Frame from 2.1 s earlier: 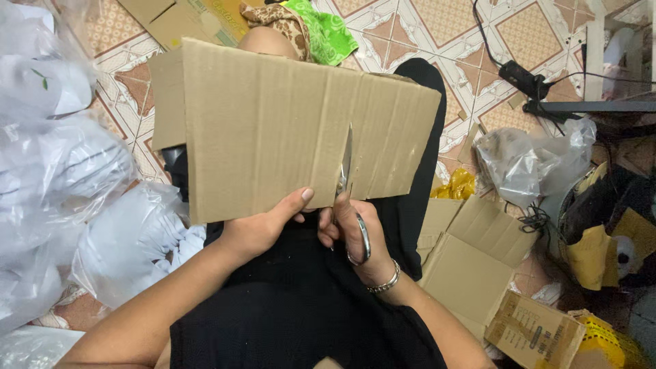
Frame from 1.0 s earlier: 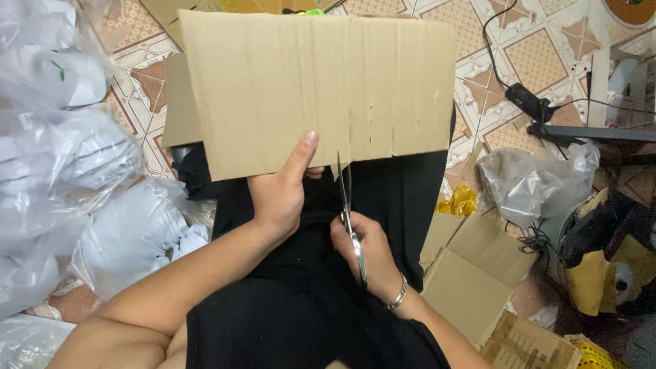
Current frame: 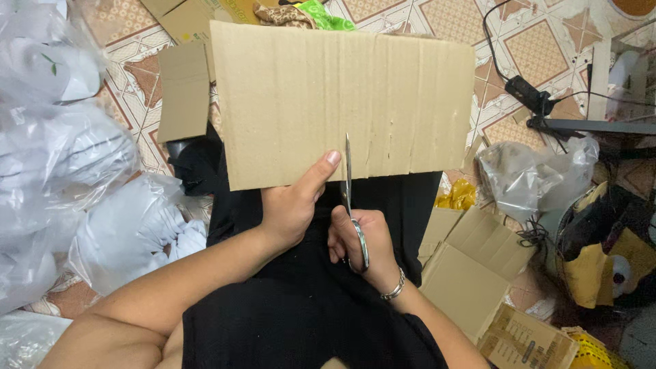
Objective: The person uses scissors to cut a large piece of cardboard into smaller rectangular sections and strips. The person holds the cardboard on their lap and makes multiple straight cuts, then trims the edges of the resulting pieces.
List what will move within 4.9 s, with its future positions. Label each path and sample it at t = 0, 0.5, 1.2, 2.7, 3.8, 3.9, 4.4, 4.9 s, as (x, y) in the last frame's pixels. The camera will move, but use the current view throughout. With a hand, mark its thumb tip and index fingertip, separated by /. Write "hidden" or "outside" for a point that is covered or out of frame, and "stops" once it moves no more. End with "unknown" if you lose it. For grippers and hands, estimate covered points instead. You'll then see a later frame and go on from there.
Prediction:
large slitted cardboard sheet: (343, 105) (340, 118) (351, 137) (348, 138) (358, 112) (364, 121) (369, 150) (373, 152)
left hand: (334, 155)/(326, 176) (335, 170)/(327, 180) (340, 188)/(341, 200) (300, 162)/(288, 146) (316, 153)/(308, 134) (318, 158)/(309, 138) (326, 179)/(320, 163) (328, 180)/(322, 166)
right hand: (336, 206)/(333, 242) (338, 203)/(333, 240) (348, 195)/(337, 234) (351, 203)/(340, 234) (334, 209)/(336, 241) (340, 205)/(332, 236) (338, 203)/(336, 239) (337, 200)/(337, 235)

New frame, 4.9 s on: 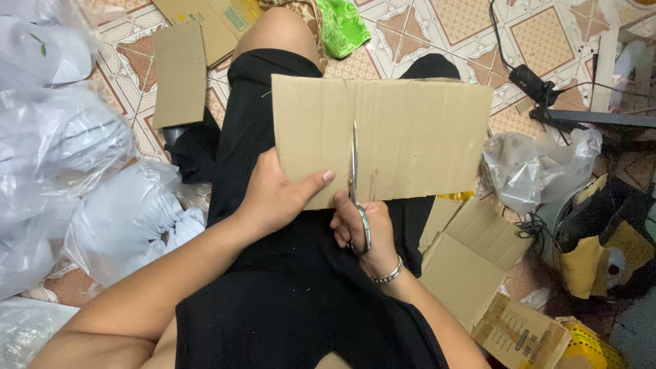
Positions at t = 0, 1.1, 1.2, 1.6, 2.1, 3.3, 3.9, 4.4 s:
metal scissors: (354, 188) (344, 193) (343, 193) (342, 201) (339, 199) (347, 189) stops
large slitted cardboard sheet: (377, 141) (383, 94) (381, 94) (375, 87) (384, 96) (400, 135) stops
left hand: (330, 170)/(324, 155) (310, 114)/(312, 113) (307, 113)/(312, 112) (298, 109)/(305, 106) (307, 116)/(312, 115) (333, 141)/(338, 145) (332, 151)/(336, 152) (329, 153)/(334, 155)
right hand: (338, 190)/(337, 226) (329, 199)/(329, 229) (329, 200)/(331, 229) (334, 211)/(321, 231) (323, 208)/(330, 236) (340, 193)/(333, 229) (333, 196)/(334, 231) (331, 199)/(334, 231)

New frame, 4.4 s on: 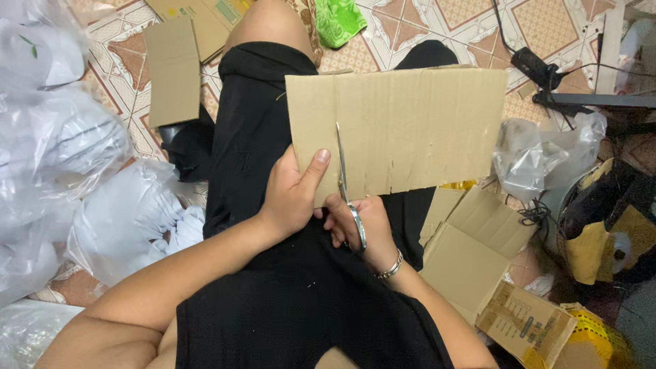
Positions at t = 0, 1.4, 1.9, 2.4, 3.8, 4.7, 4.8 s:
metal scissors: (343, 189) (472, 128) (399, 161) (357, 186) (363, 178) (359, 172) (359, 171)
large slitted cardboard sheet: (396, 133) (334, 75) (246, 79) (207, 78) (226, 93) (216, 109) (213, 116)
left hand: (323, 149)/(329, 151) (319, 151)/(322, 138) (337, 162)/(337, 150) (316, 128)/(318, 122) (333, 155)/(335, 149) (340, 179)/(343, 185) (340, 180)/(343, 187)
right hand: (328, 196)/(332, 228) (456, 126)/(426, 132) (360, 165)/(363, 172) (346, 194)/(334, 203) (355, 182)/(335, 210) (363, 177)/(334, 204) (362, 175)/(333, 204)

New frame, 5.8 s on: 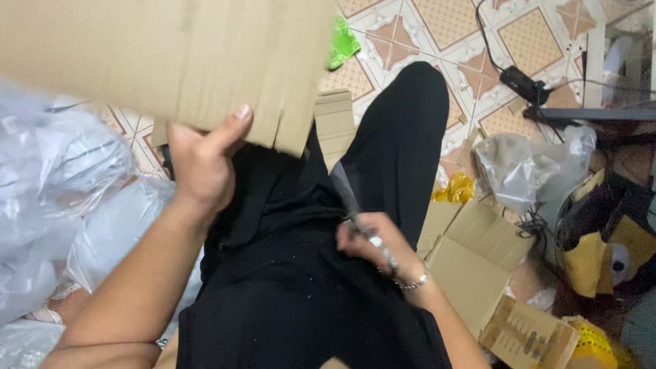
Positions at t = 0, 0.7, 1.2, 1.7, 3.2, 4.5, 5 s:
metal scissors: (355, 218) (395, 177) (374, 226) (355, 202) (348, 199) (346, 196) (357, 189)
large slitted cardboard sheet: (169, 46) (372, 103) (373, 101) (411, 89) (400, 126) (405, 126) (418, 148)
left hand: (246, 113)/(235, 94) (312, 169)/(321, 158) (290, 110)/(285, 86) (315, 115)/(303, 85) (328, 138)/(323, 115) (329, 134)/(325, 112) (342, 154)/(343, 129)
right hand: (343, 239)/(342, 242) (367, 171)/(364, 171) (365, 235)/(362, 252) (340, 201)/(334, 222) (336, 203)/(334, 240) (336, 199)/(336, 238) (357, 187)/(335, 230)

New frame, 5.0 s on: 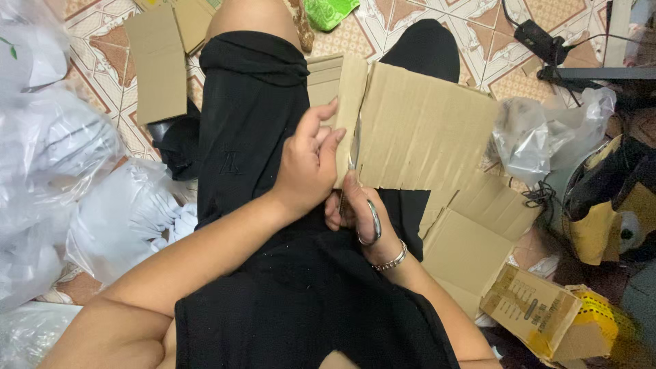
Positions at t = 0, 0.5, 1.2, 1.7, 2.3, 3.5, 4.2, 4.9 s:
metal scissors: (354, 172) (347, 174) (532, 192) (455, 142) (529, 115) (462, 34) (390, 80) (396, 59)
large slitted cardboard sheet: (418, 128) (424, 124) hidden hidden (484, 39) outside outside outside
short cardboard strip: (350, 113) (335, 112) (315, 84) (315, 62) hidden hidden hidden hidden
left hand: (336, 135)/(337, 108) (326, 129)/(321, 106) (314, 87)/(316, 76) (316, 82)/(307, 68) (345, 83)/(343, 49) (374, 41)/(365, 23) (358, 13)/(348, 4) (364, 16)/(355, 7)
right hand: (353, 171)/(331, 216) (335, 174)/(331, 212) (503, 173)/(502, 187) (421, 147)/(428, 150) (493, 90)/(504, 91) (411, 39)/(436, 52) (378, 82)/(374, 109) (388, 58)/(384, 97)

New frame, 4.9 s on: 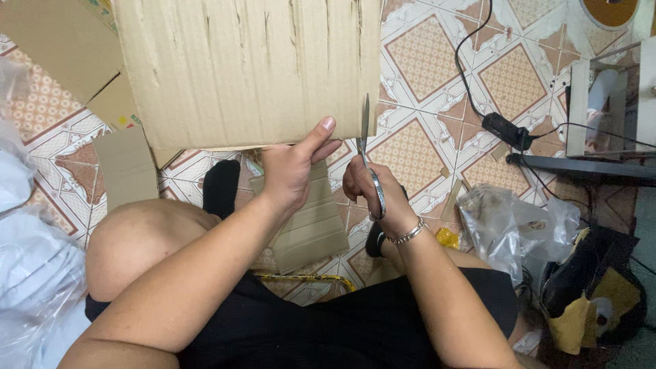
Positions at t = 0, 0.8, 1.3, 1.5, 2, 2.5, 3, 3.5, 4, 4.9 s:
metal scissors: (364, 154) (369, 145) (368, 147) (368, 148) (365, 147) (381, 150) (380, 155) (386, 142) (375, 148) (377, 143)
large slitted cardboard sheet: (251, 64) (247, 61) (251, 62) (251, 63) (242, 58) (223, 37) (232, 42) (270, 67) (269, 75) (269, 76)
thin cardboard strip: hidden hidden hidden hidden hidden hidden hidden (412, 80) (397, 90) (401, 85)
left hand: (327, 123)/(319, 107) (334, 126)/(327, 114) (334, 127)/(328, 117) (334, 130)/(328, 120) (330, 124)/(319, 110) (322, 103)/(303, 88) (325, 113)/(315, 100) (349, 142)/(344, 126) (343, 144)/(338, 129) (338, 135)/(336, 128)
right hand: (356, 156)/(355, 188) (366, 144)/(358, 189) (364, 149)/(359, 195) (361, 152)/(358, 199) (359, 150)/(360, 196) (394, 147)/(380, 195) (390, 147)/(384, 200) (387, 142)/(372, 186) (364, 150)/(361, 190) (385, 142)/(365, 188)

